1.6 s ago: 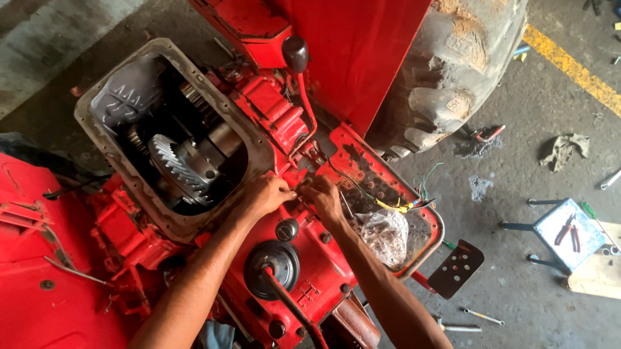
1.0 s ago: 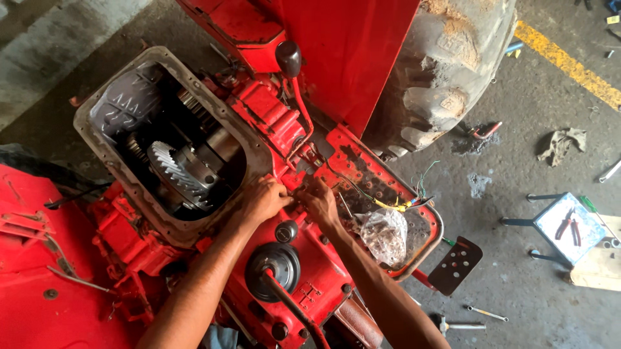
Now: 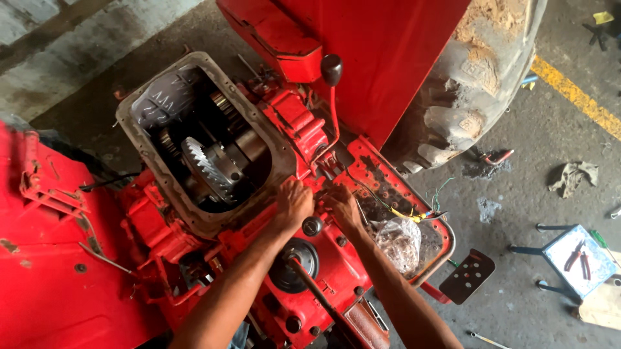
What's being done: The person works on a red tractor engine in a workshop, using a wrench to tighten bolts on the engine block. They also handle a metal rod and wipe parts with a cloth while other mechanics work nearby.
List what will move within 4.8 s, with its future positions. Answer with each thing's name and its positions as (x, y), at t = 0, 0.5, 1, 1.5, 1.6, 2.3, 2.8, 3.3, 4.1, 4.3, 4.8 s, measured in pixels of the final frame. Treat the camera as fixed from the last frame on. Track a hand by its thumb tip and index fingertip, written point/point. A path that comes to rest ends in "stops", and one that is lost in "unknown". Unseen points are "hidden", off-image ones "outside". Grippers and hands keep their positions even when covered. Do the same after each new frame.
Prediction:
red metal bracket: hidden (192, 325) (192, 325) (192, 325) (192, 325) (192, 325) (192, 325) (192, 325) (196, 313) (193, 315) (190, 319)
left hand: (310, 199)/(307, 195) (291, 193)/(291, 192) (293, 195)/(292, 196) (292, 194)/(290, 195) (291, 194)/(289, 194) (292, 192)/(290, 191) (293, 193)/(292, 194) (298, 195)/(296, 192) (207, 336)/(184, 330) (205, 340)/(180, 333) outside/(171, 339)
right hand: (325, 196)/(328, 190) (307, 206)/(313, 199) (317, 209)/(317, 205) (311, 207)/(316, 205) (311, 208)/(313, 202) (312, 208)/(316, 203) (309, 208)/(316, 202) (313, 197)/(320, 197) outside outside (263, 309)/(266, 305)

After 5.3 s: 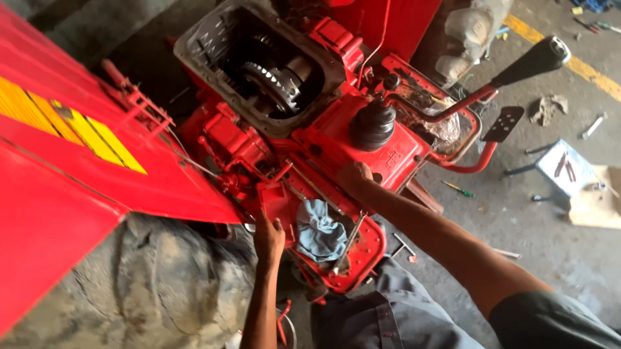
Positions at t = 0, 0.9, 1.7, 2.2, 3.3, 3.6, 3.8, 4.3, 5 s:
red metal bracket: (273, 206) (289, 190) stops
left hand: (277, 219)/(260, 209) (352, 174)/(352, 166) (355, 174)/(345, 174) (357, 173)/(348, 168) (354, 171)/(351, 167) (358, 168)/(353, 165) (356, 160)/(358, 160) (344, 173)/(353, 176) (313, 147)/(313, 143)
right hand: (347, 181)/(347, 181) (389, 194)/(384, 184) (375, 174)/(377, 169) (376, 174)/(380, 164) (376, 174)/(381, 162) (379, 173)/(384, 161) (381, 166)/(389, 156) (354, 178)/(355, 168) (348, 158)/(354, 147)

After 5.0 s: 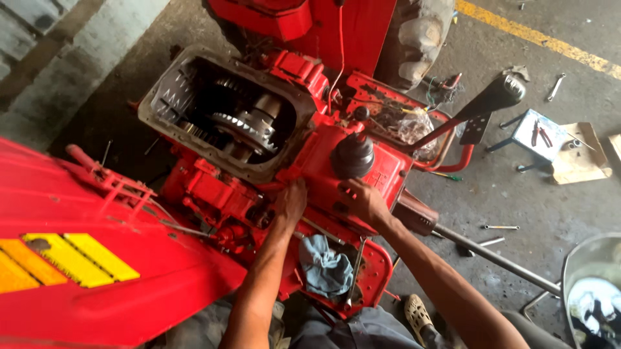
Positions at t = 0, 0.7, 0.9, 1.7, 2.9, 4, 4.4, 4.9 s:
red metal bracket: (288, 273) (288, 273) (288, 273) (288, 273) (288, 273) (287, 286) (355, 267) (340, 221)
left hand: (300, 188)/(299, 184) (309, 185)/(299, 188) (314, 186)/(309, 182) (292, 186)/(286, 184) (300, 183)/(293, 182) (270, 291)/(278, 300) (334, 272)/(335, 259) (322, 216)/(296, 228)
right hand: (339, 203)/(342, 189) (343, 196)/(346, 186) (344, 198)/(350, 186) (335, 205)/(336, 200) (334, 204)/(334, 196) (334, 207)/(335, 199) (346, 195)/(346, 191) (375, 201)/(367, 200)

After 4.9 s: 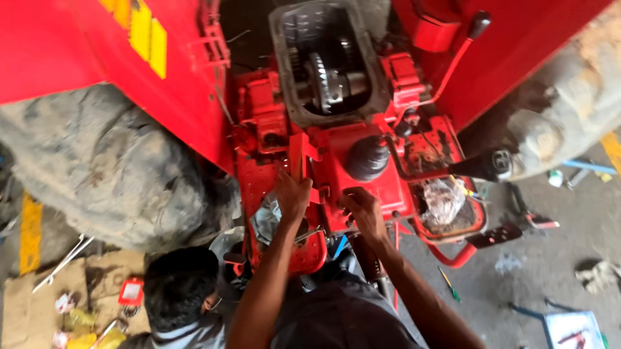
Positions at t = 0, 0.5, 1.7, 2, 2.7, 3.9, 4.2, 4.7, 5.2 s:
left hand: (307, 178)/(284, 169) (312, 176)/(293, 178) (299, 164)/(302, 165) (299, 166)/(303, 169) (302, 165)/(305, 170) (306, 167)/(305, 182) stops
right hand: (346, 195)/(343, 193) (324, 196)/(321, 191) (329, 196)/(328, 195) (327, 197)/(328, 197) (327, 193)/(328, 193) (330, 194)/(331, 191) (324, 191)/(327, 190) stops

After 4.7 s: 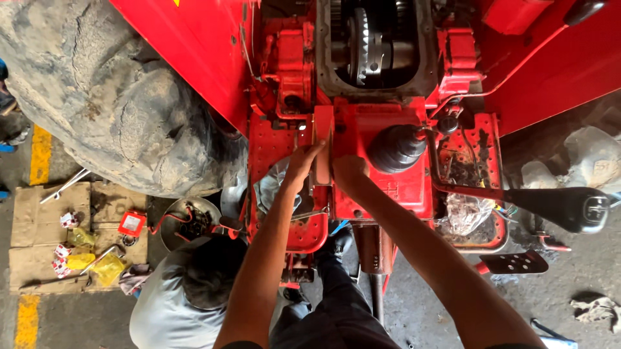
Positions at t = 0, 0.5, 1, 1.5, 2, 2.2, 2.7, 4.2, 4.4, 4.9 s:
left hand: (322, 143)/(320, 154) (322, 145)/(317, 158) (321, 142)/(320, 153) (321, 142)/(321, 154) (315, 143)/(312, 160) (307, 164)/(314, 157) (322, 180)/(336, 174) (336, 144)/(318, 138) stops
right hand: (339, 172)/(341, 172) (335, 174)/(338, 172) (336, 176)/(339, 173) (338, 179)/(338, 176) (336, 174)/(339, 172) (346, 176)/(344, 173) (332, 194)/(332, 176) (341, 127)/(339, 123) (343, 122)/(344, 113) (341, 127)/(341, 109)

